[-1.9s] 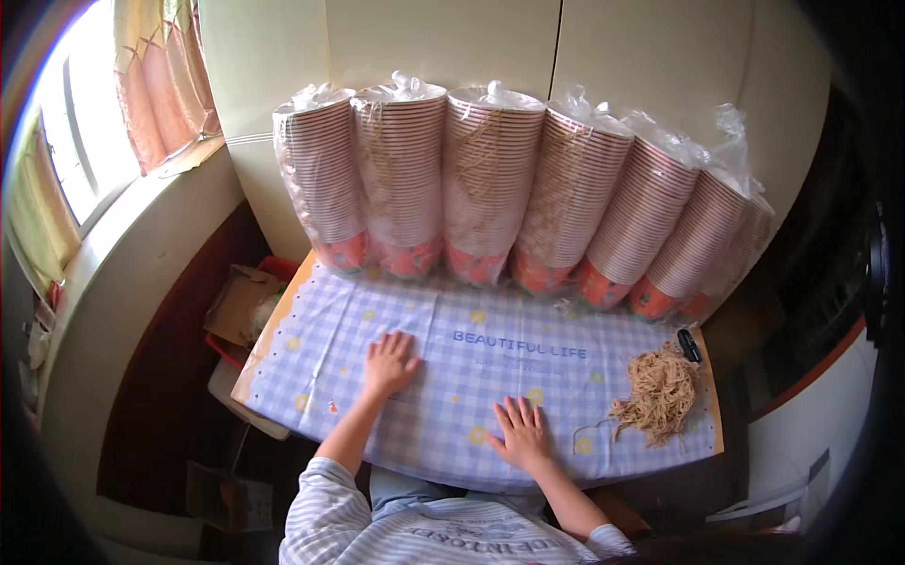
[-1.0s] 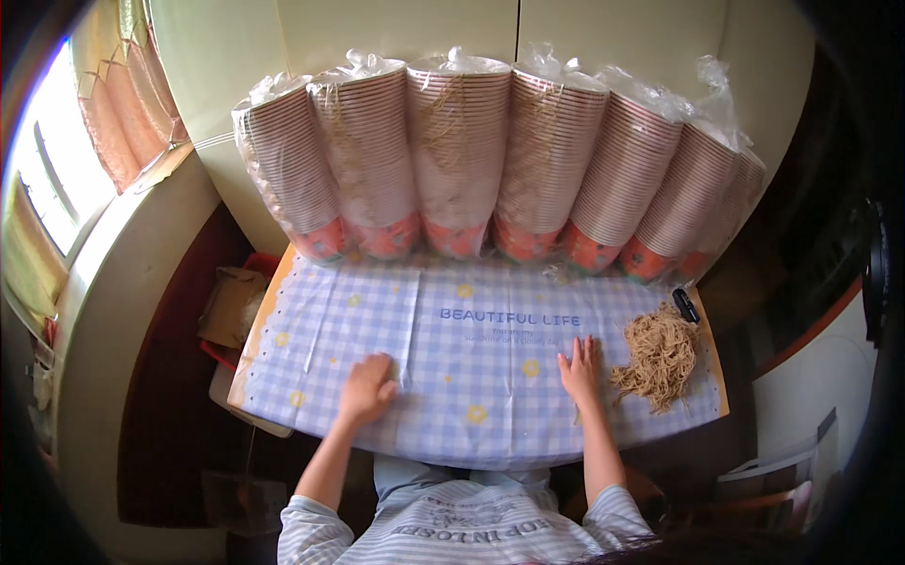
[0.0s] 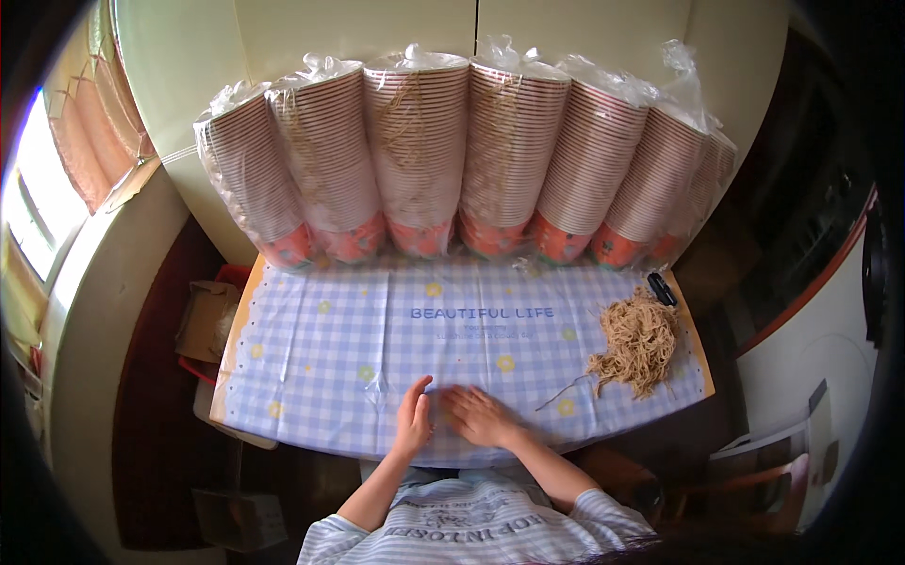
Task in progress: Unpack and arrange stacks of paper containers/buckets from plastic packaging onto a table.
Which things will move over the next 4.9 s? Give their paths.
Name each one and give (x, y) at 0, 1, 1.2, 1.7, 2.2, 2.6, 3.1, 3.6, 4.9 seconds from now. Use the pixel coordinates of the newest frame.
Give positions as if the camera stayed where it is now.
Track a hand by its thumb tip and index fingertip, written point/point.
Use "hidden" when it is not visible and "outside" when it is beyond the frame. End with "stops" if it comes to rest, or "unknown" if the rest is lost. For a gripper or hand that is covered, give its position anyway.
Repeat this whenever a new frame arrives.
small paper scraps: hidden (436, 434) (432, 447) (421, 477) (434, 465) (433, 464) (392, 482) hidden hidden
right hand: (452, 420)/(446, 396) (432, 431)/(443, 397) (394, 440)/(393, 409) (412, 442)/(402, 430) (383, 404)/(371, 390) (412, 445)/(394, 436) (418, 468)/(405, 465) (412, 492)/(401, 491) (609, 129)/(618, 98)

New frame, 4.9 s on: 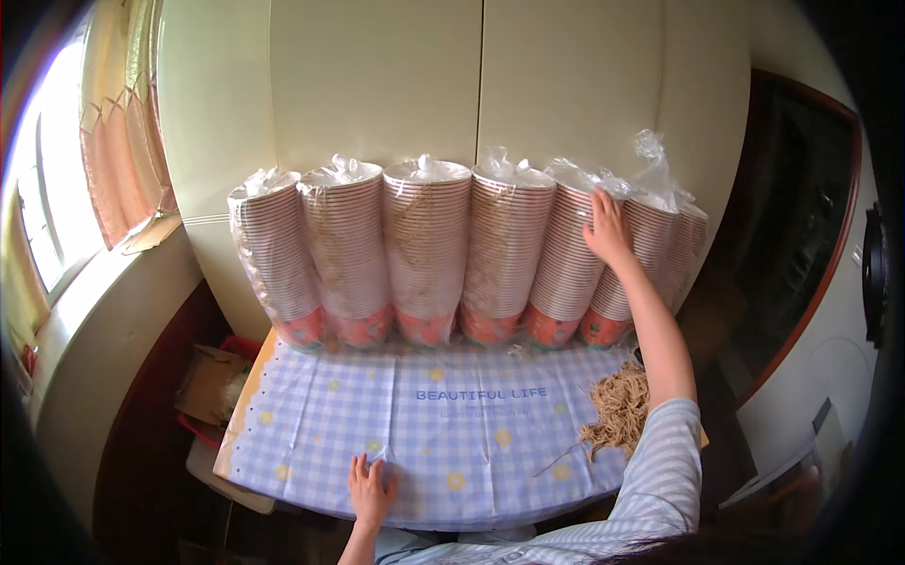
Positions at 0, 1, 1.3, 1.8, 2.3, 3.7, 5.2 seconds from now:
stack of orange paper buckets: (571, 261) (502, 382) (496, 397) (483, 404) stops
clear plastic bag: (585, 195) (487, 414) (467, 442) (455, 458) (453, 466) stops
left hand: (392, 480)/(380, 462) (420, 497)/(413, 482) (448, 506)/(449, 497) (456, 504)/(465, 503) (440, 531)/(442, 523) (443, 535)/(435, 525) (448, 542)/(446, 542)
right hand: (587, 223)/(594, 194) (494, 466)/(492, 452) (476, 506)/(476, 486) (458, 548)/(456, 540) (452, 529)/(450, 515) (447, 530)/(451, 528) (456, 525)/(453, 523)

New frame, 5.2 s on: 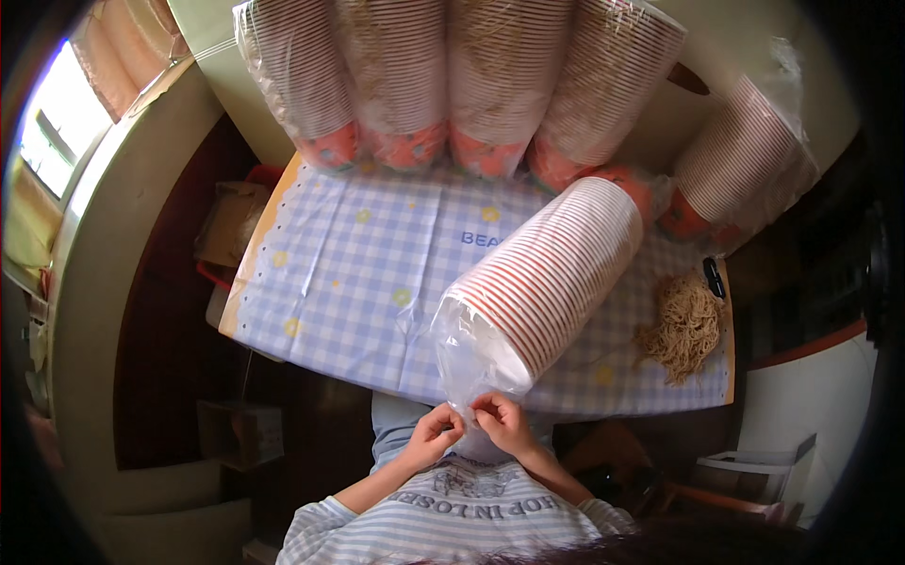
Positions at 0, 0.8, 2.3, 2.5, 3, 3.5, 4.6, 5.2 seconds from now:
left hand: (462, 433)/(461, 433) (461, 417)/(462, 404) (458, 430)/(459, 414) (457, 434)/(459, 416) (446, 429)/(457, 426) (434, 416)/(441, 414) (442, 424)/(444, 419) (425, 394)/(430, 395)
right hand: (476, 411)/(473, 409) (470, 415)/(481, 405) (467, 424)/(473, 414) (465, 427)/(472, 418) (473, 422)/(470, 418) (451, 442)/(460, 427) (460, 427)/(458, 418) (475, 433)/(479, 429)

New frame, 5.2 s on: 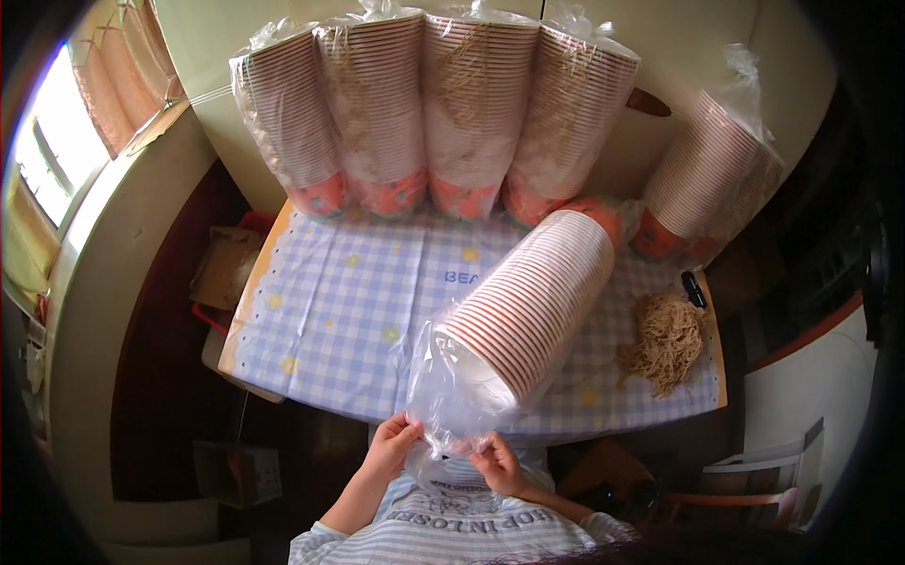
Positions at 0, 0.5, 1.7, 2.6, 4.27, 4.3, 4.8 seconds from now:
stack of orange paper buckets: (529, 304) (532, 304) (532, 301) (534, 297) (554, 287) (557, 284) (572, 251)
clear plastic bag: (464, 388) (457, 396) (451, 396) (462, 395) (453, 378) (453, 379) (588, 221)
left hand: (419, 423)/(424, 423) (394, 403)/(407, 404) (383, 407)/(384, 399) (436, 339)/(436, 310) (542, 301)/(534, 238) (539, 305)/(536, 237) (487, 365)/(480, 263)
right hand: (469, 456)/(472, 452) (487, 449)/(488, 447) (510, 442)/(508, 442) (520, 417)/(549, 379) (585, 326)/(569, 302) (586, 328)/(571, 302) (542, 361)/(595, 314)

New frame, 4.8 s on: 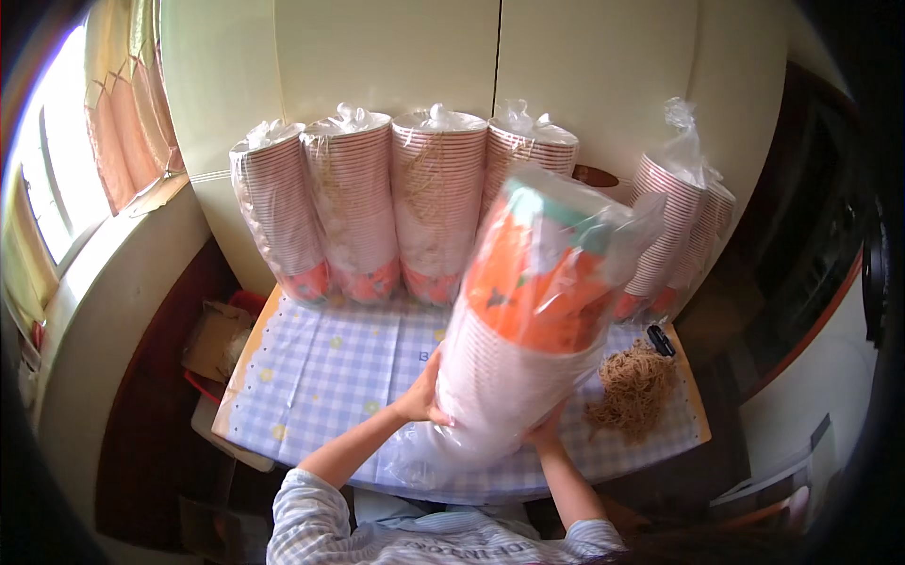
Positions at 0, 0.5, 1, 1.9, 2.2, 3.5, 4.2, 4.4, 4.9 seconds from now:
stack of orange paper buckets: (526, 325) (474, 327) (455, 322) (436, 368) stops
clear plastic bag: (537, 297) (491, 255) (465, 204) (455, 114) (433, 140) (607, 233) (703, 321) (677, 320) (632, 346)
single orange paper bucket: (549, 261) (483, 291) (462, 278) (436, 332) stops
left hand: (454, 430)/(443, 343) (425, 396)/(402, 308) (424, 320)/(382, 222) (394, 106)/(421, 101) (376, 5)/(397, 17) unknown
right hand: (509, 425)/(556, 379) (491, 414)/(544, 331) (488, 354)/(538, 259) (532, 141)/(507, 148) (512, 24)/(497, 23) (767, 196)/(774, 198) (779, 258)/(781, 253) (707, 267)/(706, 260) (626, 379)/(625, 371)

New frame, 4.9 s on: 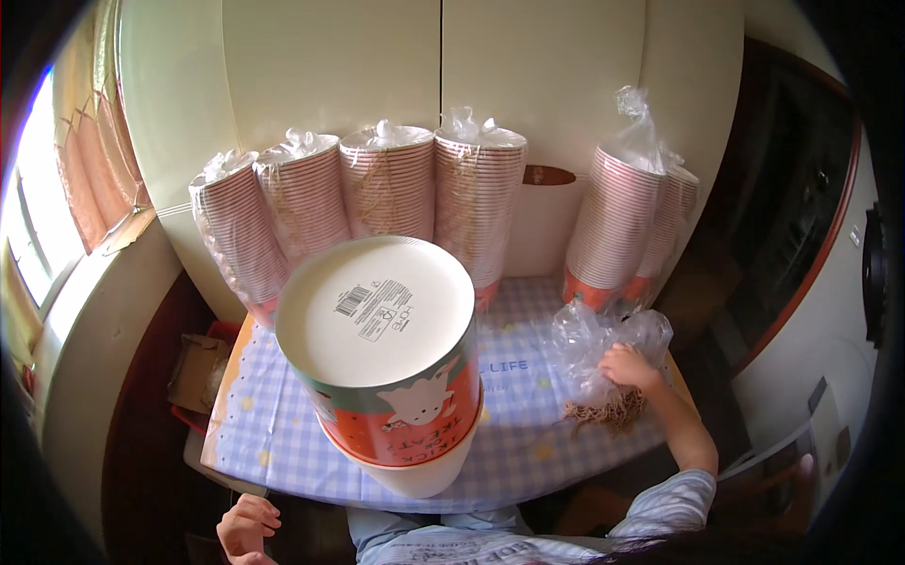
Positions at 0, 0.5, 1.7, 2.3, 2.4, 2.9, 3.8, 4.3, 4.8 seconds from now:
stack of orange paper buckets: (392, 374) (392, 374) (365, 362) (278, 292) (284, 288) (275, 301) stops
clear plastic bag: (608, 339) (640, 291) (630, 320) stops
single orange paper bucket: (385, 346) (385, 346) (373, 323) (276, 237) (284, 235) (278, 231) (275, 223) (243, 153) (373, 360)
left hand: (249, 560)/(248, 541) (268, 549)/(263, 524) (410, 480)/(351, 447) (318, 388)/(294, 375) (319, 385)/(295, 372) (285, 346)/(254, 331) (273, 196)/(259, 195) (228, 125)/(213, 119) (349, 398)/(335, 389)
right hand: (606, 372)/(605, 365) (640, 284)/(639, 278) (431, 468)/(428, 419) (353, 390)/(363, 356) (353, 389)/(365, 356) (360, 430)/(355, 401) (397, 526)/(378, 506) (396, 527)/(379, 507) (444, 454)/(420, 430)

